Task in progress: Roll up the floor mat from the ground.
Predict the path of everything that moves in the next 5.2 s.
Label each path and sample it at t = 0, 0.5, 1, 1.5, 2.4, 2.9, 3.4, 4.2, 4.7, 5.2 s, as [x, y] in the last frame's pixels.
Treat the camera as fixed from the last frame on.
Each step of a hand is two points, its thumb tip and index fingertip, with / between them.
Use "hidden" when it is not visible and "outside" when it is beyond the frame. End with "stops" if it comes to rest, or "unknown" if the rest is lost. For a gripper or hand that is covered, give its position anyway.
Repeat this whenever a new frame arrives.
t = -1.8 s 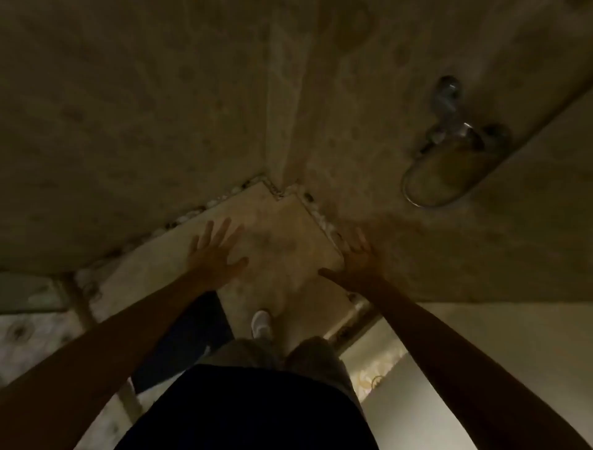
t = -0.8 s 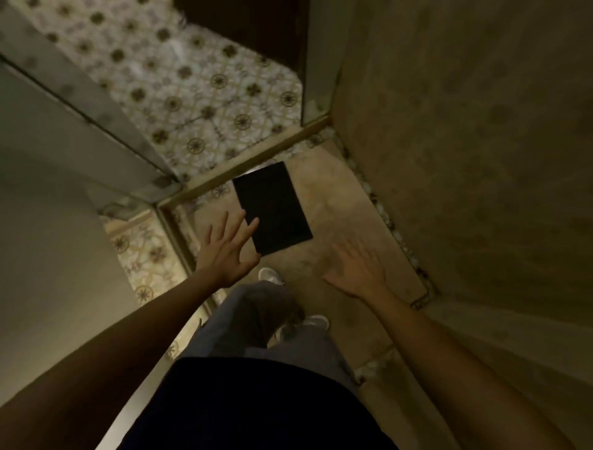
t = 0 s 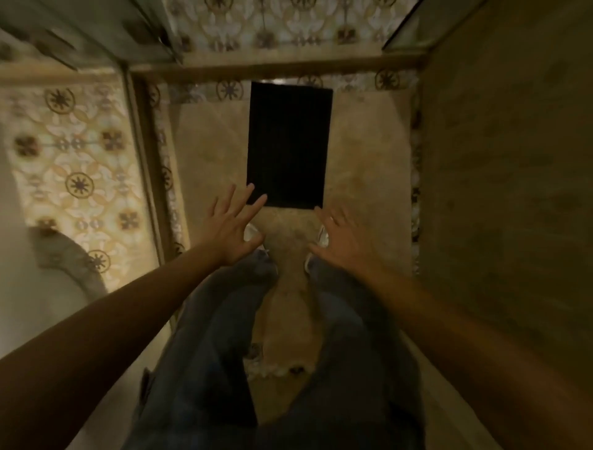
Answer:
black rubber floor mat: [289, 146] [289, 146] [288, 155] [288, 146] [288, 139] [288, 142] [288, 140] [290, 133] stops
left hand: [266, 232]/[263, 194] [272, 209]/[279, 187] [265, 208]/[270, 200] [260, 201]/[275, 197] [271, 193]/[282, 187] [277, 194]/[277, 184] [275, 191]/[279, 179] [280, 176]/[279, 170] [280, 175]/[279, 169] [282, 183]/[277, 165]
right hand: [307, 243]/[320, 206] [308, 219]/[304, 196] [311, 210]/[305, 203] [317, 205]/[304, 201] [313, 194]/[308, 187] [305, 197]/[304, 187] [308, 189]/[304, 181] [313, 177]/[307, 171] [291, 182]/[295, 171] [294, 170]/[295, 167]

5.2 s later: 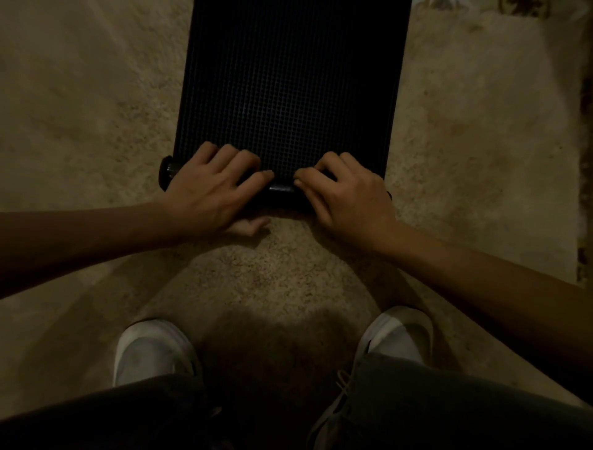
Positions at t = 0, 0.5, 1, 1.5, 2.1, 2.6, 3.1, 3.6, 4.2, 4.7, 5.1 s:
black rubber floor mat: [291, 104] [291, 97] [290, 95] [294, 86] [294, 74] [295, 64] [294, 45] [299, 50] [302, 40] [298, 68] [295, 62]
left hand: [267, 212]/[256, 163] [280, 173]/[266, 150] [278, 145]/[257, 125] [282, 131]/[266, 125] [280, 119]/[256, 108] [281, 85]/[263, 94] [279, 64]/[259, 54] [285, 83]/[267, 59] [293, 43]/[273, 37] [288, 59]/[269, 76] [280, 56]/[255, 58]
right hand: [303, 176]/[307, 172] [293, 164]/[306, 160] [298, 124]/[308, 133] [307, 144]/[317, 133] [317, 107]/[326, 124] [316, 97]/[328, 111] [315, 54]/[327, 71] [319, 53]/[334, 62] [324, 37]/[339, 52] [325, 48]/[333, 71] [321, 13]/[333, 46]

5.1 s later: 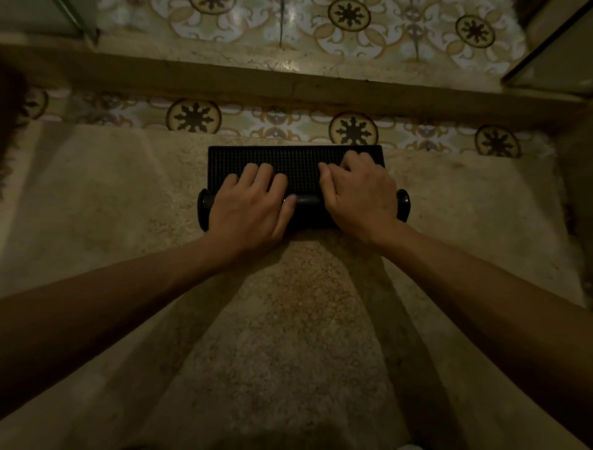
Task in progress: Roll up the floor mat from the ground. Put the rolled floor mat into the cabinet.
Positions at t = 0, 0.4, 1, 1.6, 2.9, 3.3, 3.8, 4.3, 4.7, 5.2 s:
black rubber floor mat: [304, 195] [303, 189] [304, 171] [301, 152] [306, 168] [307, 171] hidden hidden hidden hidden
left hand: [292, 193]/[270, 191] [287, 162]/[271, 172] [292, 133]/[273, 149] [299, 149]/[266, 138] [278, 192]/[279, 142] [273, 194]/[274, 143] unknown
right hand: [327, 163]/[337, 181] [322, 170]/[333, 176] [327, 153]/[339, 155] [305, 141]/[323, 136] [334, 189]/[334, 147] [342, 196]/[339, 149] unknown

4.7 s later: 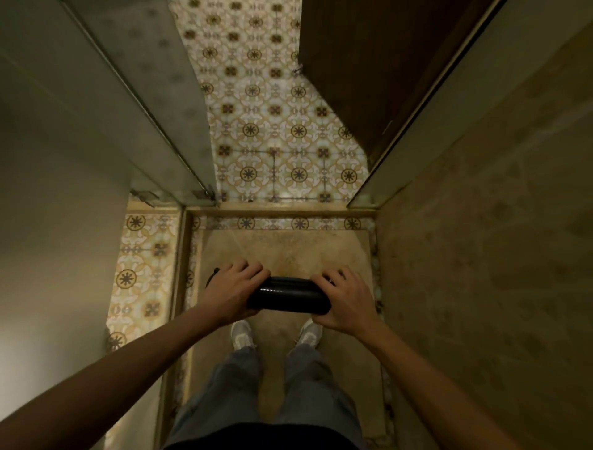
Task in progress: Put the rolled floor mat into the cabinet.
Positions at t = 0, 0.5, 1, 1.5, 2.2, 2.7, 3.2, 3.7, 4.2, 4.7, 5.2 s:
black rubber floor mat: [284, 293] [307, 251] [281, 158] [266, 63] outside outside outside outside outside outside outside
left hand: [254, 316]/[261, 282] [279, 273]/[281, 238] [260, 170]/[259, 151] [247, 76]/[245, 59] outside outside outside outside outside outside outside
right hand: [314, 316]/[314, 284] [336, 272]/[335, 243] [305, 170]/[306, 149] [289, 71]/[292, 56] outside outside outside outside outside outside outside

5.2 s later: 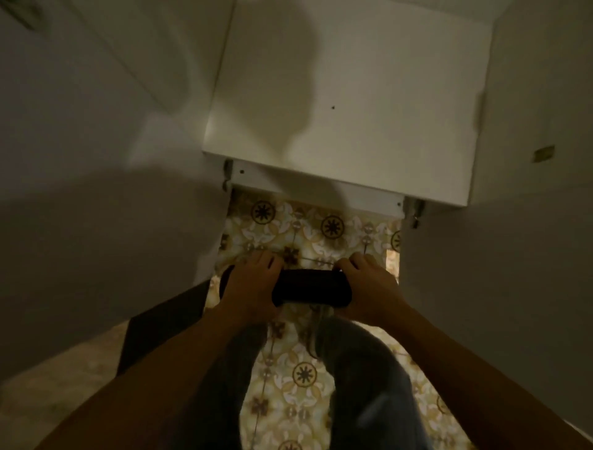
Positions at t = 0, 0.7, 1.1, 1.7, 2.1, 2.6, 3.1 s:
black rubber floor mat: [302, 287] [296, 206] [281, 185] [278, 175] [282, 172] [280, 174] [281, 177]
left hand: [281, 312]/[277, 272] [284, 217]/[282, 196] [268, 196]/[267, 175] [269, 189]/[277, 165] [269, 180]/[277, 155] [270, 187]/[281, 159] [268, 190]/[278, 159]
right hand: [329, 309]/[334, 269] [308, 220]/[311, 199] [293, 197]/[292, 177] [291, 183]/[289, 168] [302, 185]/[299, 159] [299, 189]/[296, 161] [302, 195]/[297, 166]

